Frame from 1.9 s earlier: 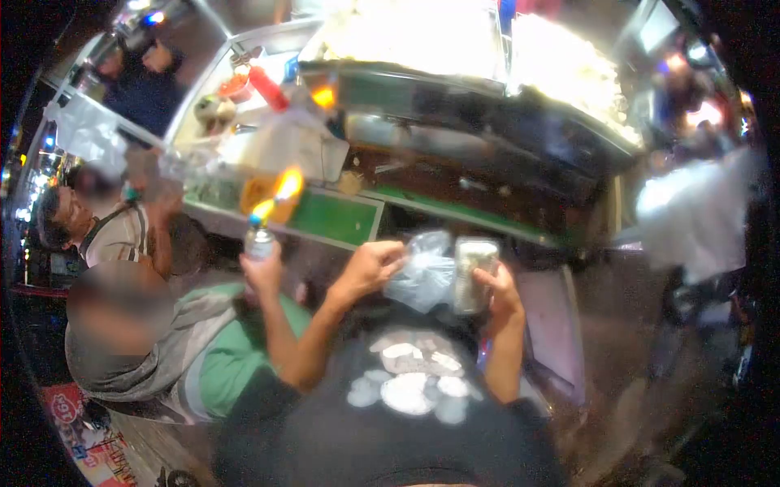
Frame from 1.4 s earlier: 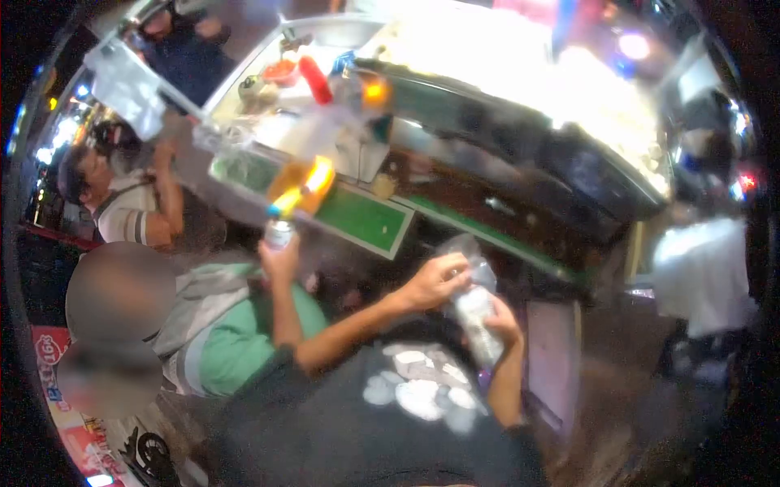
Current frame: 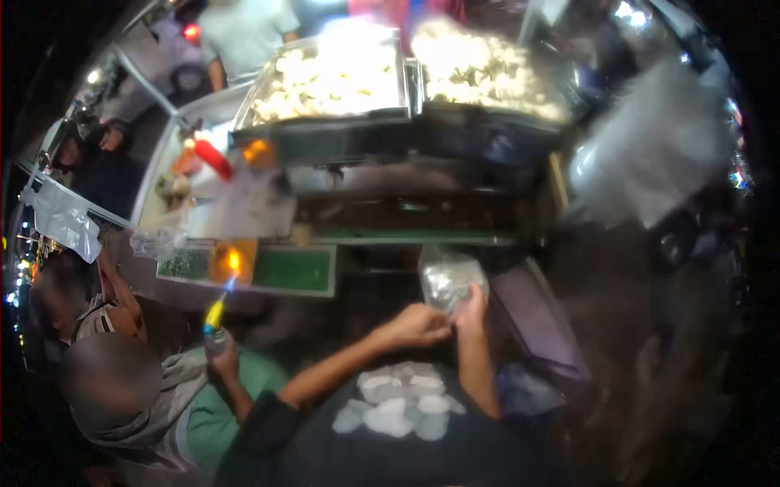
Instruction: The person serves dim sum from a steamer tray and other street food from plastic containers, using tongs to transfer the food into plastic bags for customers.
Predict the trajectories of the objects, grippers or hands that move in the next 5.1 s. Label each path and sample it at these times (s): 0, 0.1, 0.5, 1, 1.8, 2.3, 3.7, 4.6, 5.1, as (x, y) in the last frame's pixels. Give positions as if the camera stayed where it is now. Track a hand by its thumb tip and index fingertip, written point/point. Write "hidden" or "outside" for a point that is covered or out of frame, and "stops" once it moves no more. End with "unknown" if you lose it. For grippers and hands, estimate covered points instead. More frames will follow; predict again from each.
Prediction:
thin translucent plastic bag: (450, 278) (453, 286) (443, 309) (432, 306) (168, 222) (186, 185) (191, 190) stops
clear plastic box of dim sum: (452, 285) (453, 292) (445, 314) (439, 309) (201, 225) hidden hidden hidden hidden
left hand: (448, 335)/(443, 328) (454, 341)/(448, 335) (451, 322)/(448, 326) (424, 284)/(420, 287) (162, 247)/(149, 234) (271, 341)/(275, 333) (307, 310)/(312, 296) (309, 324)/(308, 311) (309, 318)/(309, 306)
right hand: (469, 281)/(471, 279) (471, 283)/(470, 281) (457, 289)/(458, 289) (453, 303)/(449, 303) (192, 177)/(197, 177) (200, 183)/(201, 183) unknown

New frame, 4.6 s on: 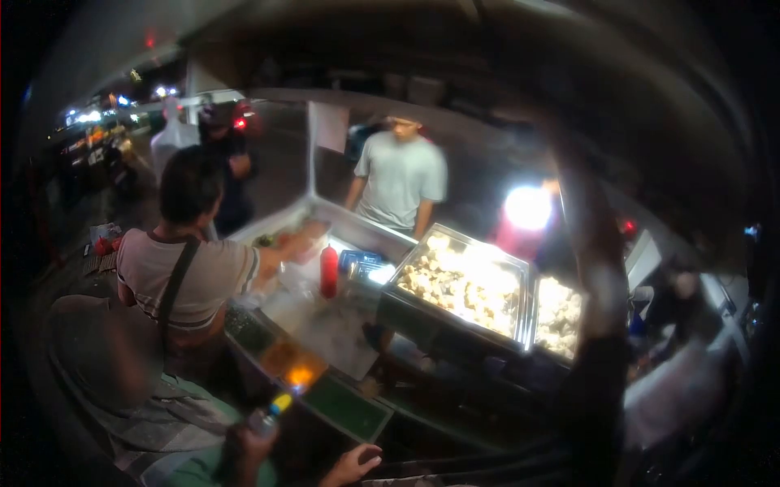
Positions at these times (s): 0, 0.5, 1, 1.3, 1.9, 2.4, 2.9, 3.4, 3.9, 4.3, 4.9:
clear hinged plastic container: hidden hidden hidden hidden (420, 392) (335, 403) (345, 416) (421, 436) (444, 433) (477, 430) (487, 371)
metal serving tongs: hidden hidden hidden hidden hidden (350, 377) (420, 388) (486, 380) (547, 365) (588, 351) (613, 325)
left hand: (381, 459)/(380, 449) (384, 456)/(384, 446) (379, 452)/(378, 443) (383, 440)/(384, 432) (419, 411)/(415, 384) (330, 411)/(330, 397) (332, 423)/(338, 408) (408, 429)/(419, 426) (432, 439)/(448, 423) (461, 435)/(478, 425) (465, 381)/(480, 381)
right hand: (491, 97)/(494, 93) (492, 97)/(493, 92) (497, 104)/(495, 98) (541, 112)/(540, 101) (431, 409)/(430, 403) (353, 380)/(357, 373) (438, 402)/(432, 408) (504, 457)/(502, 453) (537, 404)/(531, 397) (591, 367)/(584, 360) (617, 342)/(622, 331)

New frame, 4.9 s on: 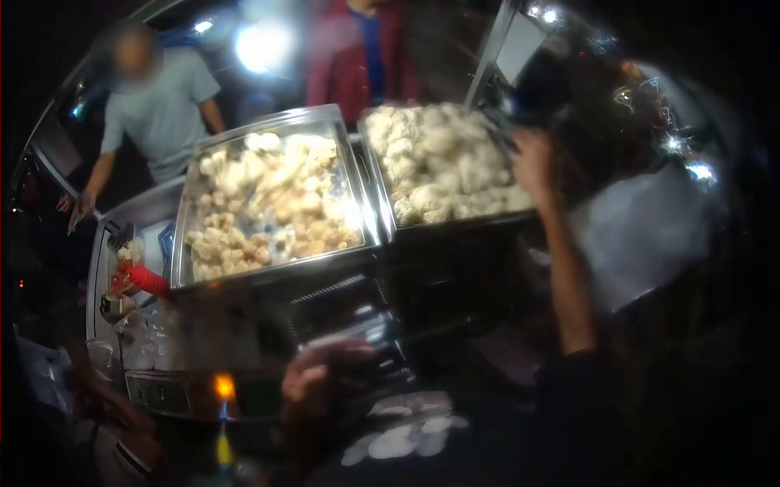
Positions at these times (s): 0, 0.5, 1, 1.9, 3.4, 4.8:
clear hinged plastic container: (347, 329) (343, 227) (385, 167) (351, 161) (324, 153) (337, 161)
metal serving tongs: (500, 131) (510, 123) (451, 184) (485, 121) (450, 135) (410, 156)
pale steamed dumpling: hidden hidden (392, 184) (362, 175) (330, 187) (340, 183)
pale steamed dumpling: hidden hidden hidden (441, 98) (345, 163) (343, 164)
left hand: (327, 373)/(350, 345) (308, 229)/(314, 201) (354, 176)/(368, 156) (331, 160)/(346, 147) (301, 171)/(317, 162) (308, 173)/(317, 149)
right hand: (518, 152)/(517, 137) (528, 140)/(526, 135) (477, 207)/(477, 175) (495, 135)/(493, 120) (459, 144)/(460, 147) (447, 166)/(442, 142)

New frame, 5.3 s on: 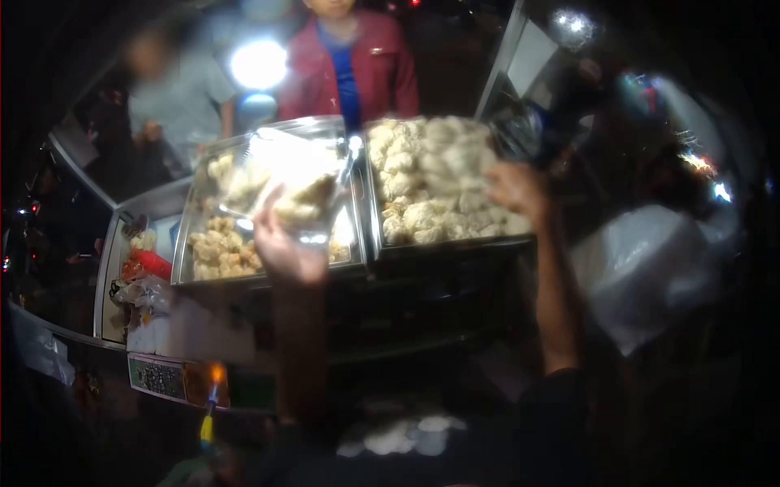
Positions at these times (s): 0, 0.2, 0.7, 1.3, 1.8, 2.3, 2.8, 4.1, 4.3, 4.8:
clear hinged plastic container: (292, 185) (296, 188) (307, 181) (305, 181) (319, 175) (358, 191) (279, 234) (198, 346) (197, 352) (207, 358)
metal serving tongs: (478, 177) (479, 189) (480, 164) (501, 189) (506, 158) (478, 146) (377, 172) (223, 225) (220, 228) (223, 220)
pale steamed dumpling: (292, 212) (289, 214) (301, 206) (291, 204) (311, 199) (356, 213) (290, 260) (206, 374) (203, 378) (212, 383)
pale steamed dumpling: (305, 197) (304, 203) (317, 197) (306, 193) (327, 193) (378, 199) (306, 244) (215, 362) (213, 365) (223, 371)
pale steamed dumpling: (317, 186) (314, 191) (327, 182) (318, 182) (336, 180) (362, 184) (283, 231) (199, 354) (196, 357) (207, 363)
pale steamed dumpling: hidden hidden hidden hidden hidden (433, 132) (307, 208) (208, 335) (205, 338) (215, 344)
left hand: (268, 200)/(284, 173) (260, 202)/(281, 174) (267, 191)/(293, 173) (260, 190)/(287, 169) (283, 184)/(308, 168) (323, 196)/(354, 177) (252, 254)/(274, 218) (183, 373)/(188, 345) (183, 375)/(188, 346) (192, 381)/(197, 357)
right hand: (489, 188)/(487, 169) (494, 200)/(491, 189) (493, 179)/(492, 165) (524, 194)/(521, 184) (523, 168)/(523, 166) (500, 159)/(495, 142) (402, 178)/(391, 144) (228, 207)/(228, 206) (228, 209)/(222, 209) (228, 214)/(229, 209)

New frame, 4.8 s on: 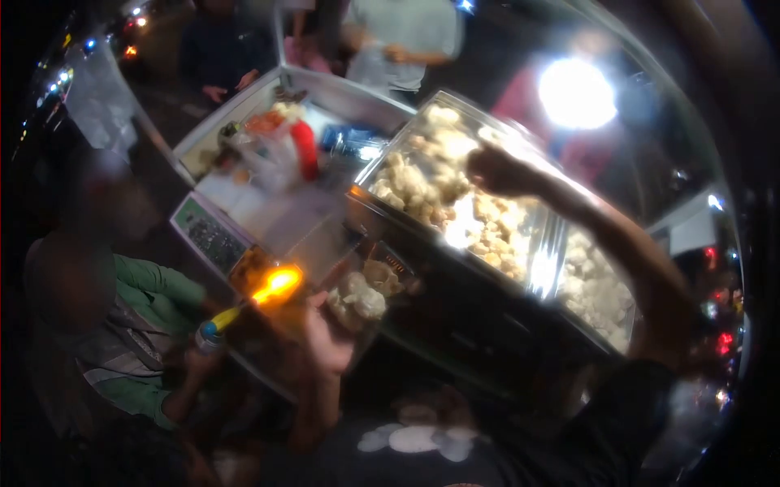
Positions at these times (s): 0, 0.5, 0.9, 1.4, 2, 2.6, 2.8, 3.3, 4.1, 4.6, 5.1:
clear hinged plastic container: (360, 282) (368, 298) (379, 304) (377, 326) (397, 340) (379, 344) (366, 355) (324, 353) (331, 358) (368, 358) (384, 378)
metal serving tongs: (461, 177) (518, 159) (449, 260) (435, 285) (443, 306) (419, 297) (405, 303) (374, 297) (385, 298) (385, 298) hidden
pale steamed dumpling: (344, 309) (365, 329) (377, 339) (374, 361) (385, 373) (369, 369) (356, 375) (320, 370) (328, 373) hidden hidden
pale steamed dumpling: (369, 306) (387, 322) (397, 331) (390, 350) (401, 368) (381, 362) (369, 371) (331, 366) (338, 369) hidden hidden
pale steamed dumpling: (355, 287) (373, 305) (379, 318) (375, 338) (388, 351) hidden hidden hidden hidden hidden hidden
pale steamed dumpling: (383, 276) (402, 297) (404, 309) (397, 328) (415, 346) (393, 340) (380, 349) (327, 345) (333, 350) hidden hidden
golden dim sum piece: hidden hidden (413, 293) (413, 329) (423, 328) (391, 321) (374, 333) (319, 333) (323, 338) hidden hidden
left hand: (320, 292)/(345, 273) (342, 312)/(364, 287) (343, 326)/(365, 297) (313, 351)/(365, 317) (339, 343)/(387, 330) (335, 351)/(364, 323) (330, 371)/(348, 333) (303, 382)/(299, 343) (318, 388)/(307, 350) (356, 390)/(346, 350) (377, 387)/(362, 366)
right hand: (471, 176)/(474, 173) (526, 169)/(514, 159) (480, 279)/(467, 270) (467, 297)/(444, 296) (459, 318)/(440, 317) (447, 313)/(427, 304) (427, 323)/(405, 316) (385, 322)/(382, 294) (360, 330)/(350, 329) (382, 333)/(374, 324) (395, 355)/(383, 345)

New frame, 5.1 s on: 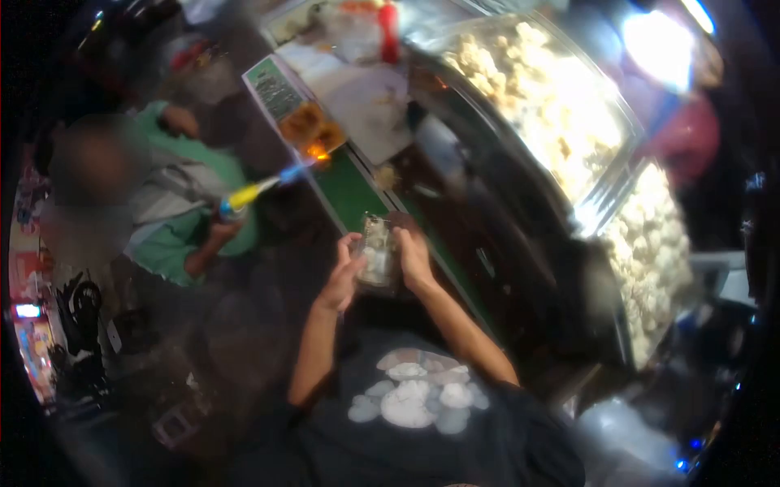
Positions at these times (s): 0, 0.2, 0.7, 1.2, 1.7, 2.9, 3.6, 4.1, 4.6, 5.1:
clear hinged plastic container: (378, 252) (388, 250) (405, 252) (417, 259) (425, 261) (414, 254) (407, 256) (412, 252) (387, 65) (366, 0)
small metal stapler: (484, 259) (484, 259) (484, 259) (503, 255) (479, 239) (432, 272) (431, 249) (434, 239) (465, 264) hidden
left hand: (365, 257)/(362, 232) (374, 236)/(383, 225) (411, 230)/(414, 219) (425, 240)/(426, 224) (433, 244)/(435, 230) (427, 259)/(420, 224) (419, 261)/(411, 227) (423, 254)/(416, 219) (392, 56)/(376, 54) (389, 3)/(390, 7)
right hand: (399, 228)/(392, 215) (406, 232)/(401, 213) (428, 232)/(426, 218) (499, 255)/(514, 249) (468, 254)/(458, 254) (420, 292)/(421, 295) (426, 269)/(424, 272) (431, 263)/(429, 262) (470, 261)/(481, 258) (458, 266)/(471, 262)

